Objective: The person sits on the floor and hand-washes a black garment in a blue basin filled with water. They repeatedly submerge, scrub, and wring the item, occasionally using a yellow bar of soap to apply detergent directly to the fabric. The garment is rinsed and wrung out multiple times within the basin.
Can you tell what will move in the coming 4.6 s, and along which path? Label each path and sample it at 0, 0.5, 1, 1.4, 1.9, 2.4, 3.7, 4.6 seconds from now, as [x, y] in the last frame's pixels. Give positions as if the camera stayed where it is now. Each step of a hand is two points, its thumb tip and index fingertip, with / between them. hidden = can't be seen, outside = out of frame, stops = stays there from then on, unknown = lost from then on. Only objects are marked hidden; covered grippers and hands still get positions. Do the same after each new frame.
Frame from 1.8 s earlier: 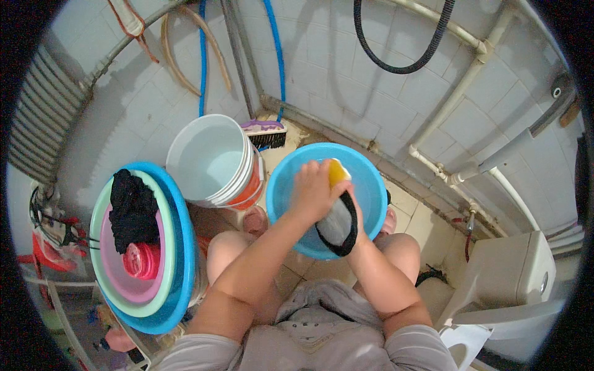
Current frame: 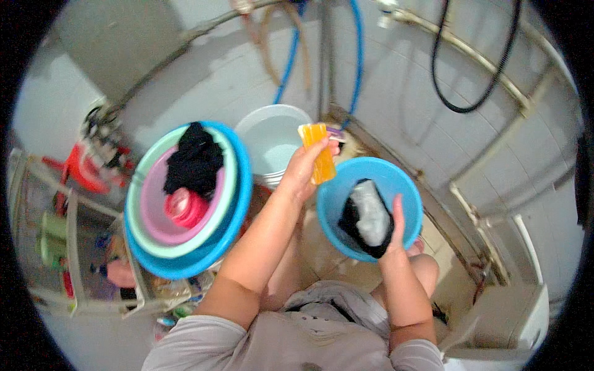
yellow bar of soap: [317, 153] [159, 189] [180, 201] stops
black garment with grey lining: [368, 218] [351, 221] [357, 221] [368, 224] [375, 193] hidden [394, 203] [387, 209]
left hand: [324, 143]/[328, 138] [162, 177]/[154, 169] [173, 176]/[169, 164] [367, 198]/[368, 185] [359, 157]/[366, 162] [377, 178]/[384, 190] [385, 179]/[389, 188] [400, 191]/[397, 195]
right hand: [399, 197]/[367, 191] [381, 190]/[349, 190] [385, 196]/[357, 193] [383, 222]/[371, 197] [401, 199]/[398, 189] [369, 190]/[376, 188] [420, 176]/[414, 173] [409, 177]/[406, 179]

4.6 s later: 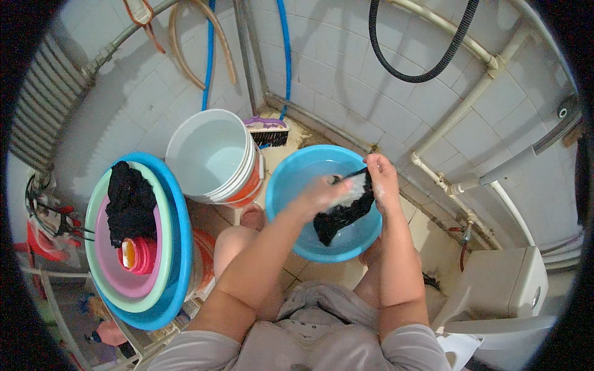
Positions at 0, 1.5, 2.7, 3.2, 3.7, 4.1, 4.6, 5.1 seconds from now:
black garment with grey lining: [344, 204] [332, 186] [332, 194] [339, 208] [329, 194] [341, 223] [328, 188] [349, 200]
left hand: [353, 184]/[352, 185] [326, 172]/[336, 179] [320, 157]/[334, 167] [335, 176]/[346, 183] [321, 165]/[334, 178] [337, 176]/[355, 185] [324, 163]/[336, 177] [337, 168]/[354, 178]
right hand: [362, 163]/[360, 165] [323, 194]/[324, 193] [356, 176]/[355, 169] [344, 173]/[344, 171] [313, 202]/[312, 195] [340, 178]/[340, 176] [321, 196]/[322, 195] [353, 159]/[347, 164]

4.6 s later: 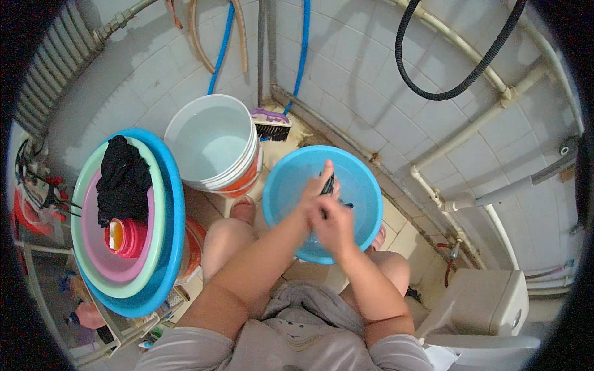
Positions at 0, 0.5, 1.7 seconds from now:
black garment with grey lining: [329, 190] [349, 204] [336, 202]
left hand: [328, 165]/[338, 179] [343, 171]/[357, 183] [332, 168]/[337, 179]
right hand: [323, 197]/[324, 197] [358, 164]/[351, 168] [329, 188]/[340, 170]

